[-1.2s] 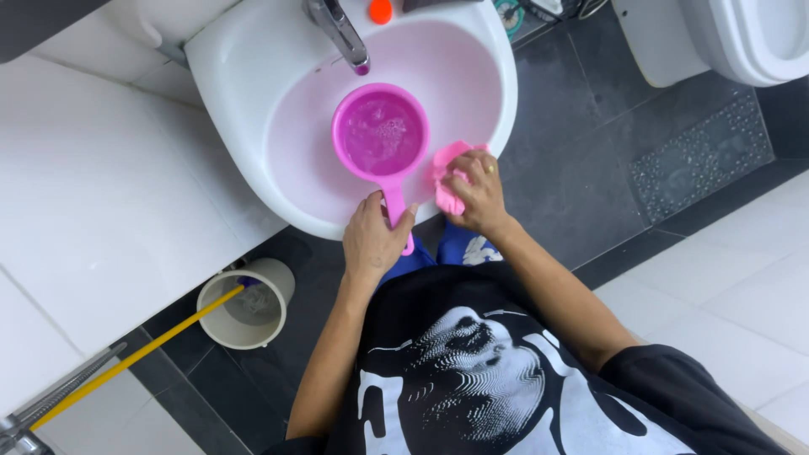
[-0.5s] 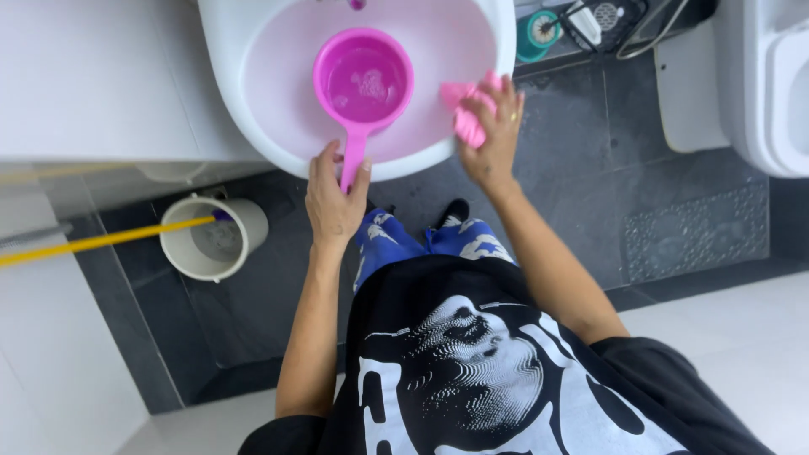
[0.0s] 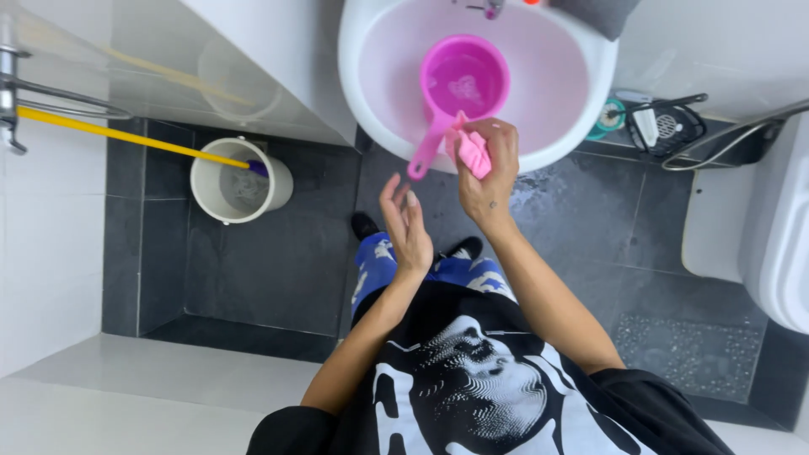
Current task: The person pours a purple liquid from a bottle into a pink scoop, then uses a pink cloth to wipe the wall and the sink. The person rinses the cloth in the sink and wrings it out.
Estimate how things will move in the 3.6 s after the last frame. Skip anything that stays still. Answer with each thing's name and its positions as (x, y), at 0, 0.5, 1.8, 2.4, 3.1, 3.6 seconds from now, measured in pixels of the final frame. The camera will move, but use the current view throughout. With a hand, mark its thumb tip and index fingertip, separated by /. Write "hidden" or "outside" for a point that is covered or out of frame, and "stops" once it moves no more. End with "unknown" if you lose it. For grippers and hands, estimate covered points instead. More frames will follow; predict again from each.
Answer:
pink cloth: (470, 149) (373, 99) outside (395, 27) (367, 86) (375, 110)
left hand: (412, 200)/(397, 179) (352, 112)/(347, 102) (435, 8)/outside (397, 49)/outside (388, 119)/(358, 97) (382, 141)/(393, 126)
right hand: (457, 138)/(469, 128) (397, 85)/(403, 76) outside (381, 15)/(410, 47) (356, 101)/(386, 87) (353, 129)/(376, 104)

